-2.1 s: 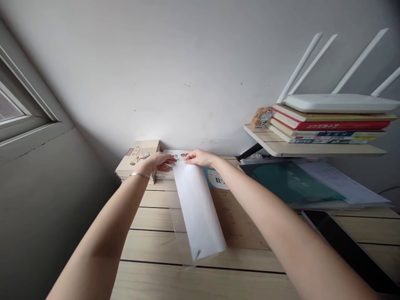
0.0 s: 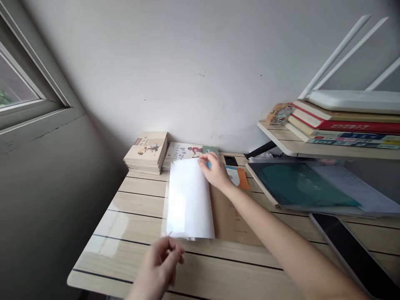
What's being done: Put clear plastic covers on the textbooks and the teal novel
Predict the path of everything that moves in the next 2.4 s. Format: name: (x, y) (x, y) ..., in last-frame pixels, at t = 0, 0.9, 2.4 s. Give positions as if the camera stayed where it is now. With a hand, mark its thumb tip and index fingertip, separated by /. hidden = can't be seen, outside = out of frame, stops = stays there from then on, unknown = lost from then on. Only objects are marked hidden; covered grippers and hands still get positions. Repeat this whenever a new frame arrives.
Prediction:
left hand: (185, 245)/(182, 247) (190, 231)/(180, 230) (195, 231)/(187, 235)
right hand: (200, 163)/(199, 163) (199, 236)/(187, 227) (197, 238)/(190, 230)

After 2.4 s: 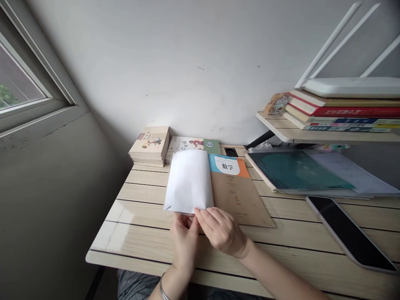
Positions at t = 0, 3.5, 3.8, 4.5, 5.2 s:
blue math textbook with clear plastic cover: (211, 189) (216, 190) (216, 191) (213, 187) (237, 190)
left hand: (198, 212)/(191, 217) (191, 149)/(190, 145) (191, 149)/(191, 146) (177, 164)/(177, 168) (233, 184)/(235, 179)
right hand: (200, 218)/(194, 211) (193, 149)/(196, 151) (192, 149)/(196, 151) (203, 142)/(203, 146) (259, 157)/(240, 162)

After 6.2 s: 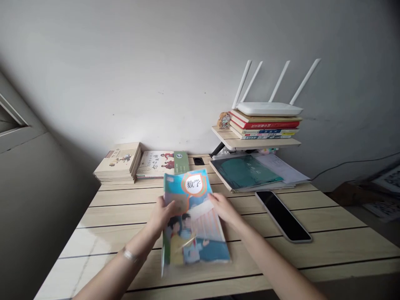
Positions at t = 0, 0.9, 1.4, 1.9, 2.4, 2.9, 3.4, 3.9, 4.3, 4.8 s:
blue math textbook with clear plastic cover: (193, 218) (178, 247) (179, 244) (178, 246) (177, 243) (175, 240) (177, 243) (181, 235) (178, 212) (178, 211)
left hand: (177, 201)/(171, 197) (179, 221)/(179, 203) (188, 218)/(188, 199) (164, 232)/(165, 212) (152, 228)/(157, 212) (162, 267)/(166, 238) (158, 219)/(157, 221) (166, 216)/(167, 211) (163, 202)/(165, 197) (159, 201)/(163, 198)
right hand: (207, 194)/(209, 203) (193, 189)/(193, 194) (189, 194)/(185, 188) (183, 201)/(180, 190) (187, 210)/(185, 195) (183, 281)/(176, 240) (198, 218)/(195, 214) (197, 208)/(196, 215) (194, 190)/(192, 191) (193, 189)/(190, 191)

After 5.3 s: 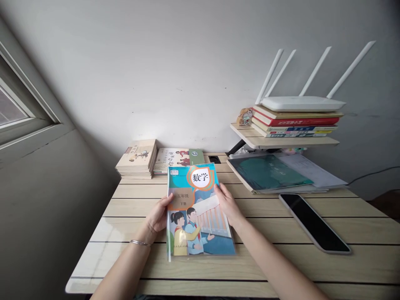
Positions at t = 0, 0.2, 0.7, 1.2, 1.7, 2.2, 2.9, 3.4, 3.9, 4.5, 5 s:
blue math textbook with clear plastic cover: (198, 209) (196, 213) (197, 217) (193, 225) (198, 223) (202, 225) (200, 219) stops
left hand: (176, 195)/(183, 196) (177, 197)/(186, 199) (176, 199)/(190, 203) unknown
right hand: (214, 184)/(210, 183) (212, 185)/(208, 184) (211, 192)/(208, 189) (207, 192)/(213, 203) (214, 191)/(208, 189) (215, 189)/(210, 187) (206, 188)/(205, 188) (207, 190)/(211, 196) (198, 196)/(196, 183) (197, 227)/(194, 206) (217, 205)/(215, 196)

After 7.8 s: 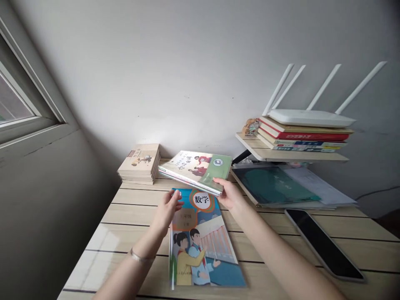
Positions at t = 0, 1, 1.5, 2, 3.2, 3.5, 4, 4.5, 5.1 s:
blue math textbook with clear plastic cover: (200, 236) (200, 236) (200, 236) (200, 236) (199, 210) (194, 205) (195, 203) (196, 206) (193, 209)
bunch of green and white books: (196, 170) (137, 162) (138, 161) stops
left hand: (179, 190)/(179, 191) (129, 160)/(129, 159) (127, 158)/(119, 152) (128, 156)/(126, 151) (178, 199)/(172, 190) (175, 196)/(175, 186) (199, 214)/(194, 197) (171, 193)/(169, 189) unknown
right hand: (211, 180)/(212, 174) (150, 177)/(152, 174) (144, 174)/(148, 172) (150, 174)/(152, 174) (212, 198)/(217, 197) (209, 195)/(213, 193) (210, 195)/(211, 193) (209, 194)/(211, 195) (208, 198)/(207, 197)

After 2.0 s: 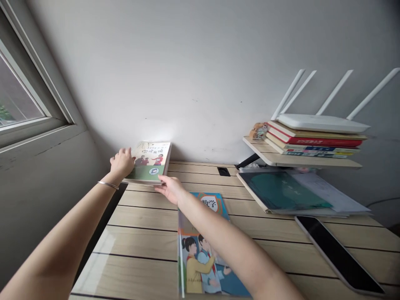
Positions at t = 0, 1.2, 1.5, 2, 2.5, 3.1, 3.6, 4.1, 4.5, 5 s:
blue math textbook with clear plastic cover: (208, 242) (207, 214) (202, 208) (203, 207) (204, 210) (201, 212) stops
left hand: (136, 157)/(134, 152) (185, 202)/(179, 193) (182, 199)/(182, 189) (207, 218)/(201, 200) (178, 196)/(175, 192) unknown
right hand: (159, 176)/(161, 176) (221, 202)/(226, 201) (217, 199)/(221, 197) (217, 199)/(218, 197) (217, 198)/(219, 199) (215, 201)/(215, 201) (215, 200)/(215, 202) (226, 199)/(227, 197) (214, 200)/(218, 201) (216, 200)/(218, 203)

